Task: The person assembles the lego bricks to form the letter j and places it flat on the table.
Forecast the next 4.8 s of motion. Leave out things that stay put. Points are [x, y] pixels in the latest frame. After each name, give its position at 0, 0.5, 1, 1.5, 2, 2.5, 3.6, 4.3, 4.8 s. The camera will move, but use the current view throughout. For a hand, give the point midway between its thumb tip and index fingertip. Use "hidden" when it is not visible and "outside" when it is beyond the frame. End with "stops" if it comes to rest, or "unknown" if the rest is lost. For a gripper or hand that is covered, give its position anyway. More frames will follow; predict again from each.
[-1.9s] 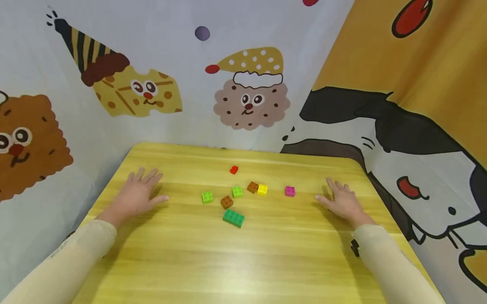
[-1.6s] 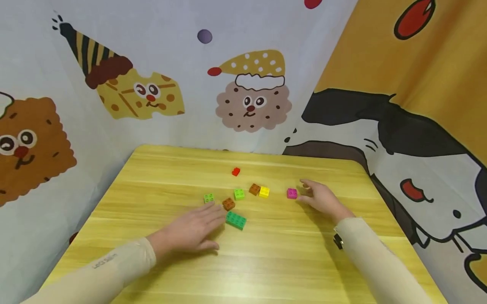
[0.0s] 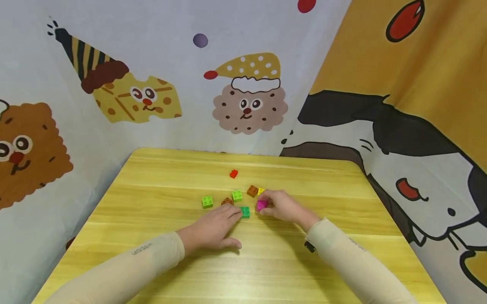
magenta square brick: [261, 205] [255, 208] [252, 207] [250, 207] [250, 207] [250, 206] [250, 207] [249, 211] [249, 211]
brown square brick: [227, 202] [227, 202] [227, 202] [227, 202] [227, 203] [228, 205] [231, 210] stops
right hand: [260, 208] [251, 212] [249, 213] [245, 213] [246, 211] [247, 210] [247, 211] [247, 217] [246, 216]

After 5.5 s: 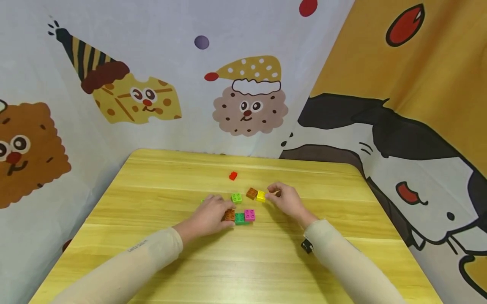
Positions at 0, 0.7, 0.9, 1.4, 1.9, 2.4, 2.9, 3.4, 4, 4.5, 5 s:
yellow square brick: [261, 196] [262, 195] [262, 196] [259, 197] [251, 209] [250, 211] stops
right hand: [267, 194] [263, 197] [264, 198] [261, 199] [253, 211] [251, 212] stops

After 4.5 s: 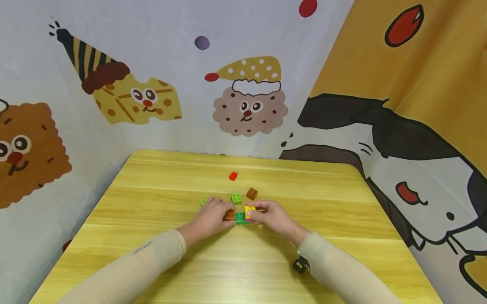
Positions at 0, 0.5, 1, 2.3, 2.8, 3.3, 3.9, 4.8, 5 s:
brown square brick: [252, 193] [252, 193] [252, 193] [252, 193] [252, 193] [252, 194] [257, 197] [252, 210] [252, 210]
right hand: [249, 210] [249, 211] [249, 211] [263, 190] [257, 190] [252, 195] [257, 197] [255, 211] [255, 211]

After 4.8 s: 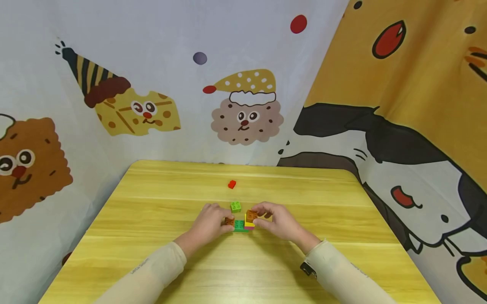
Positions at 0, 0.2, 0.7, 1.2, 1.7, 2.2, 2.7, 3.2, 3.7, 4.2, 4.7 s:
right hand: [254, 217] [254, 217] [253, 213] [251, 214] [250, 214] [250, 214] [249, 214] [249, 214] [250, 213] [256, 202] [245, 206]

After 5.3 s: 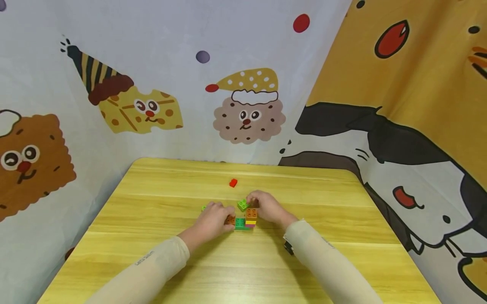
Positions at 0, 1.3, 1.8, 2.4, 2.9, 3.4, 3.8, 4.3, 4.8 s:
lime green square brick: [243, 204] [254, 205] [252, 208] [251, 210] stops

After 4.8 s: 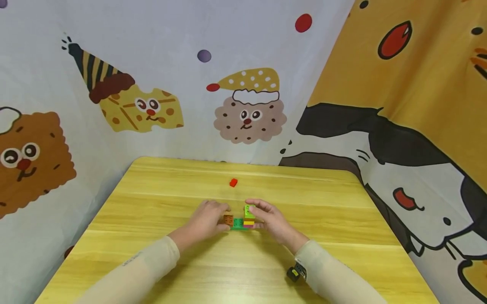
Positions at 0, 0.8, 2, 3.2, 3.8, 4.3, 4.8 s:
lime green square brick: [205, 209] [208, 211] [209, 211] [209, 212] [211, 206] [248, 202] [250, 205]
left hand: [230, 221] [212, 214] [211, 213] [211, 214] [214, 207] [251, 206] [254, 208]
right hand: [249, 206] [251, 207] [249, 216] stops

